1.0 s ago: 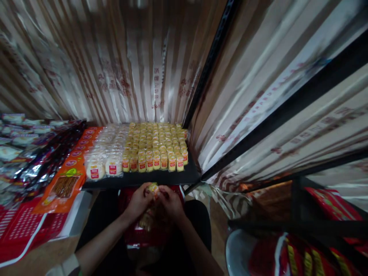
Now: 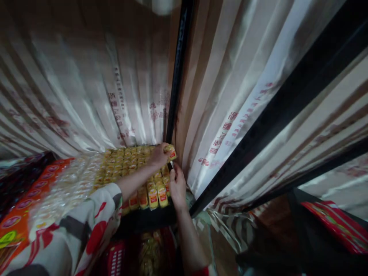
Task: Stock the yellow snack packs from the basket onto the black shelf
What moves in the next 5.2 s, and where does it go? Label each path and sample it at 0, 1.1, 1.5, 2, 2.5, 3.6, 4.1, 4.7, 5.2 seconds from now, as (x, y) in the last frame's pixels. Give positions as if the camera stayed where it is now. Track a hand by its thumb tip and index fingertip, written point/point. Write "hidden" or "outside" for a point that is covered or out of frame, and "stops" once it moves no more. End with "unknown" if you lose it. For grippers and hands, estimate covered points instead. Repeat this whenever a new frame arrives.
yellow snack pack with red label: hidden hidden hidden hidden hidden (131, 266) (135, 251) (146, 236) (168, 159)
left hand: (169, 152)/(169, 146) (171, 153)/(171, 153) (169, 159)/(173, 157) outside (127, 271)/(128, 273) (122, 273)/(127, 257) (130, 267)/(127, 259) (148, 234)/(148, 218) (166, 159)/(165, 155)
right hand: (174, 171)/(174, 163) (173, 170)/(168, 169) (176, 180)/(173, 174) (142, 257)/(137, 255) outside (137, 260)/(130, 274) (146, 240)/(139, 259) (152, 229)/(147, 230) (167, 185)/(168, 176)

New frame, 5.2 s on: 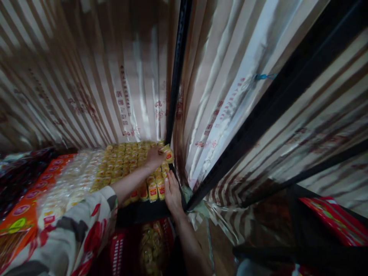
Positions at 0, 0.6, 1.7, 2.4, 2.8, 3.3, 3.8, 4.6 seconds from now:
yellow snack pack with red label: hidden hidden hidden hidden hidden hidden (124, 259) (128, 240)
left hand: (165, 154)/(165, 151) (170, 157)/(172, 154) (135, 250)/(142, 249) unknown
right hand: (166, 179)/(167, 171) (168, 179)/(166, 172) (138, 246)/(133, 249) outside/(122, 274) unknown

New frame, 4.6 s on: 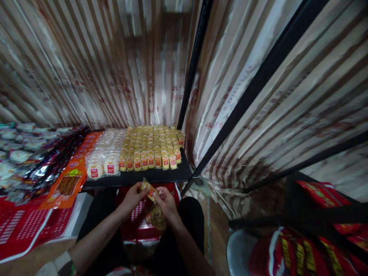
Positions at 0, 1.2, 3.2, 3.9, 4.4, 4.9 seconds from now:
yellow snack pack with red label: (149, 191) (183, 138) (182, 143) stops
yellow snack pack with red label: hidden hidden hidden hidden (148, 198) (155, 190)
left hand: (150, 188)/(149, 189) (184, 139)/(185, 136) unknown
right hand: (153, 193)/(155, 192) (186, 150)/(185, 147) (151, 196)/(152, 197) (155, 203)/(152, 199) (154, 193)/(153, 193) (160, 185)/(160, 189)

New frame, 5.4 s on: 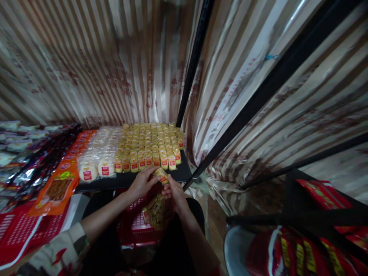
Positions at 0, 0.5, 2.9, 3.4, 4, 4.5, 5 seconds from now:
yellow snack pack with red label: (162, 176) (175, 146) (182, 145) stops
yellow snack pack with red label: hidden hidden hidden hidden hidden (153, 196) (165, 160)
left hand: (160, 177)/(161, 168) (172, 145)/(172, 139) (157, 194)/(160, 196) unknown
right hand: (168, 174)/(165, 183) (180, 162)/(181, 155) unknown

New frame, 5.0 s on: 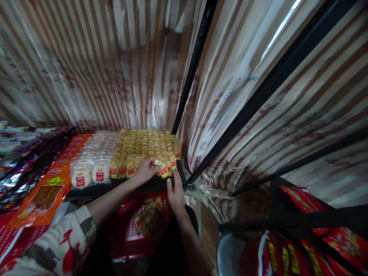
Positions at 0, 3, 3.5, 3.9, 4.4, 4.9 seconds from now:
yellow snack pack with red label: (161, 166) (179, 156) stops
yellow snack pack with red label: hidden hidden hidden hidden (133, 216) (148, 198)

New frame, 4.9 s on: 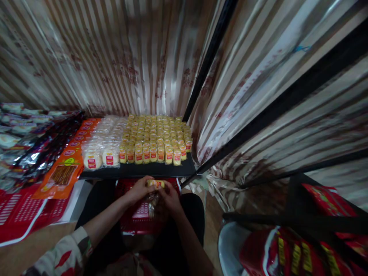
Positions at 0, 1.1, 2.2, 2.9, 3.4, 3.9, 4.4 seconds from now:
yellow snack pack with red label: (156, 184) (190, 147) stops
left hand: (157, 186)/(155, 181) (189, 147)/(193, 141) (192, 146)/(192, 145) (153, 197)/(158, 193) unknown
right hand: (160, 186)/(160, 181) (183, 166)/(181, 156) (187, 163)/(188, 154) (154, 192)/(152, 190) (151, 193)/(153, 190) (149, 194)/(151, 191) (153, 190)/(153, 190)

